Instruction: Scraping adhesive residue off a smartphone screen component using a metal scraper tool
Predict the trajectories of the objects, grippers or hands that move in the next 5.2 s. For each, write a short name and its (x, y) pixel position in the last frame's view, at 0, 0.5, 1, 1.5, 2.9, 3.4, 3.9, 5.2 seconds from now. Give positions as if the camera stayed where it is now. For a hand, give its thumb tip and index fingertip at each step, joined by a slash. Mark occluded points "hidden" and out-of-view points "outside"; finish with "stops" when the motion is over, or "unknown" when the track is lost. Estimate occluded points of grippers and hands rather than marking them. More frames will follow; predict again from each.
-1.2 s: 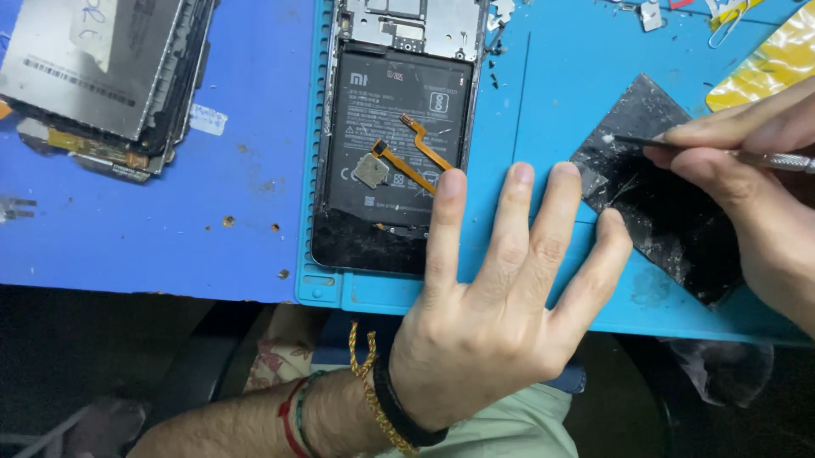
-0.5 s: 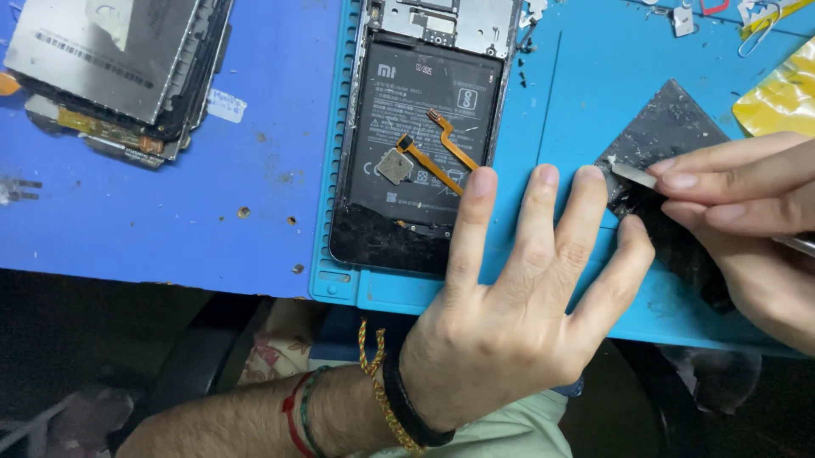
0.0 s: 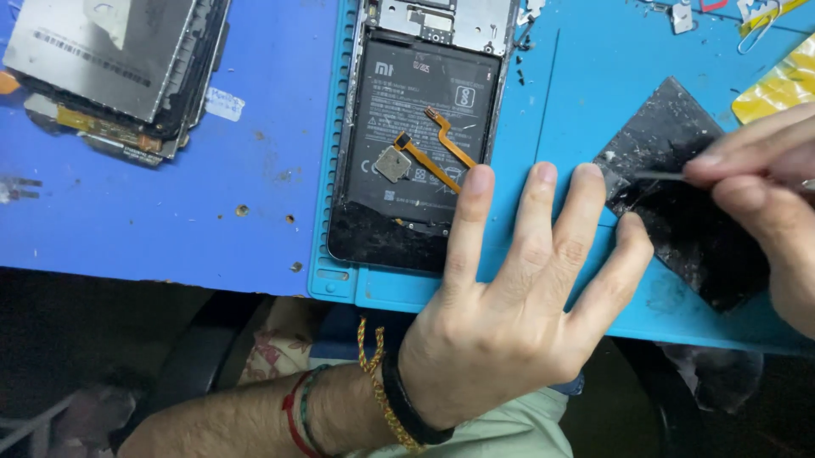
metal scraper tool: (672, 177) (656, 163) (658, 165) (661, 180) (645, 174) (659, 173) (658, 182) (668, 174)
left hand: (613, 248)/(626, 223) (612, 248)/(627, 226) (611, 253)/(627, 224) (612, 248)/(627, 223) (633, 249)/(644, 225) stops
right hand: (721, 175)/(740, 185) (736, 156)/(688, 147) (701, 186)/(686, 172) (723, 180)/(719, 188) (676, 191)/(725, 197) (684, 179)/(729, 199) (687, 172)/(688, 200) (696, 167)/(673, 180)

